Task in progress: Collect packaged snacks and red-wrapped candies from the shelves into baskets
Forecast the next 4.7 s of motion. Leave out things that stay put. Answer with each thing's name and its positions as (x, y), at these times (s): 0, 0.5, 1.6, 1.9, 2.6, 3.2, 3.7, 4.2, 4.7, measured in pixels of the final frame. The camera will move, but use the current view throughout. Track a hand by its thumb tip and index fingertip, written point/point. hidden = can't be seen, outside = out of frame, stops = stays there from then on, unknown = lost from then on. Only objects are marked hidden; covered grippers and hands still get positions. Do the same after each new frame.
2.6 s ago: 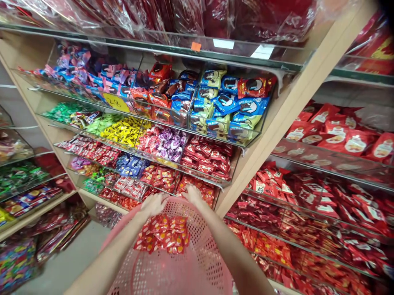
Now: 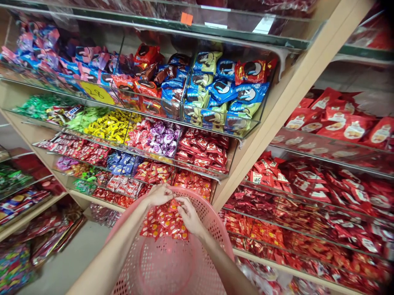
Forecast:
left hand: (176, 194)/(170, 201) (177, 198)/(173, 201) (176, 198)/(173, 200) (176, 197)/(172, 200) (176, 195)/(172, 198) (173, 203)/(171, 200) stops
right hand: (179, 207)/(175, 200) (184, 205)/(188, 195) (183, 203)/(190, 191) (183, 204)/(189, 193) (183, 206)/(184, 208) (184, 203)/(187, 206) (181, 208)/(183, 210) stops

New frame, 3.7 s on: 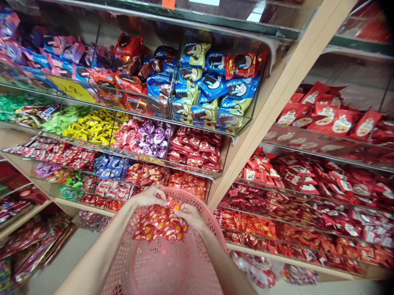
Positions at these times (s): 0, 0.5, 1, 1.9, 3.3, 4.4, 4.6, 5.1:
left hand: (167, 205)/(165, 204) (166, 207)/(167, 203) (167, 206)/(165, 205) (167, 207)/(164, 206) (167, 206)/(163, 205) (171, 202)/(170, 198) stops
right hand: (174, 212)/(178, 213) (175, 209)/(178, 211) (175, 209)/(176, 213) (177, 209)/(182, 214) (180, 203)/(181, 206) (187, 198)/(189, 201) (181, 199)/(184, 203) (173, 199)/(176, 204)

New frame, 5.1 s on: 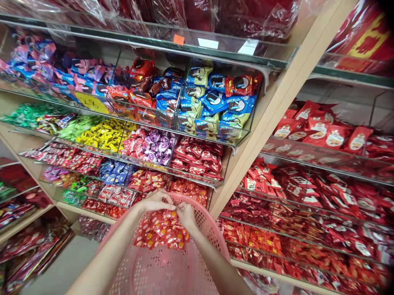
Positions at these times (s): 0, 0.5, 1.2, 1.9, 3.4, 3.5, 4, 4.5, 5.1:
pink perforated plastic basket: (164, 254) (161, 258) (153, 264) (151, 262) hidden (156, 265) (158, 264) (158, 268) (158, 269)
red-wrapped candy: hidden hidden hidden hidden (166, 208) (164, 207) (173, 211) (172, 229) (173, 237)
left hand: (175, 208)/(172, 206) (172, 209)/(168, 209) (160, 212)/(155, 214) (158, 211)/(151, 215) unknown
right hand: (175, 206)/(178, 212) (182, 204)/(183, 209) (195, 200)/(190, 195) (195, 201)/(188, 195) (163, 217)/(167, 199) (168, 211)/(174, 195) (178, 209)/(179, 214) (172, 226)/(177, 228) (173, 232)/(178, 237)

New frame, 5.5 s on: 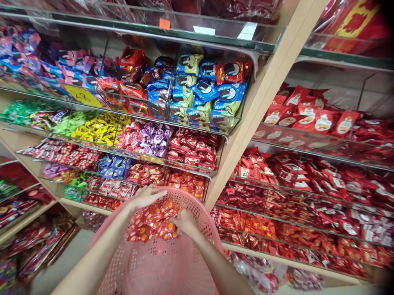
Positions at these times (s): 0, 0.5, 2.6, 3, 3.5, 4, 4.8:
pink perforated plastic basket: (156, 250) hidden (155, 240) (155, 243) (158, 245) (158, 246) (160, 247)
red-wrapped candy: hidden hidden hidden (168, 196) (165, 198) (162, 205) (176, 199)
right hand: (173, 219)/(176, 225) (157, 240)/(161, 225) (190, 187)/(185, 185) (168, 198)/(169, 190) (167, 201)/(174, 189) (164, 210)/(164, 207) (177, 201)/(178, 202)

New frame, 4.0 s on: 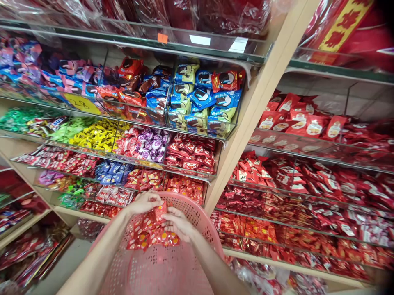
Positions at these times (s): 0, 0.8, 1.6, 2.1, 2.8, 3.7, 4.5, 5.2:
pink perforated plastic basket: (157, 254) (159, 256) (159, 260) (158, 262) (161, 261) (160, 263) (158, 265) (142, 261)
red-wrapped candy: (161, 211) (175, 205) (176, 210) (172, 208) (173, 211) hidden hidden hidden
left hand: (163, 202)/(160, 206) (168, 207)/(166, 206) (171, 208)/(166, 207) (167, 206)/(165, 208) (168, 206)/(166, 208) (171, 202)/(167, 205) (169, 202)/(165, 206) (147, 206)/(144, 211)
right hand: (163, 216)/(163, 213) (177, 206)/(177, 207) (182, 205)/(180, 207) (181, 206)/(177, 207) (171, 218)/(175, 204) (169, 237)/(170, 225) (167, 236)/(171, 225) (188, 193)/(187, 191)

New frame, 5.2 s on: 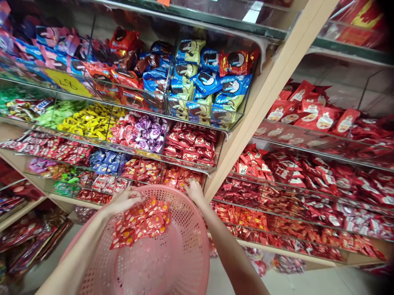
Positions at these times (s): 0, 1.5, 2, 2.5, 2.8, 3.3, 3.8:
pink perforated plastic basket: (140, 248) (145, 249) (151, 249) (152, 251) (154, 250) stops
red-wrapped candy: hidden hidden (164, 200) (165, 199) (166, 201) (167, 202) (164, 216)
left hand: (144, 196)/(141, 201) (148, 187)/(146, 200) (155, 188)/(151, 199) (159, 191)/(149, 198) (165, 192)/(155, 198) (167, 193)/(159, 199) (170, 187)/(163, 195)
right hand: (186, 184)/(185, 182) (177, 200)/(171, 196) (170, 206)/(162, 200) (171, 200)/(170, 195) (172, 202)/(173, 198) (174, 203)/(176, 200) (168, 213)/(171, 210)

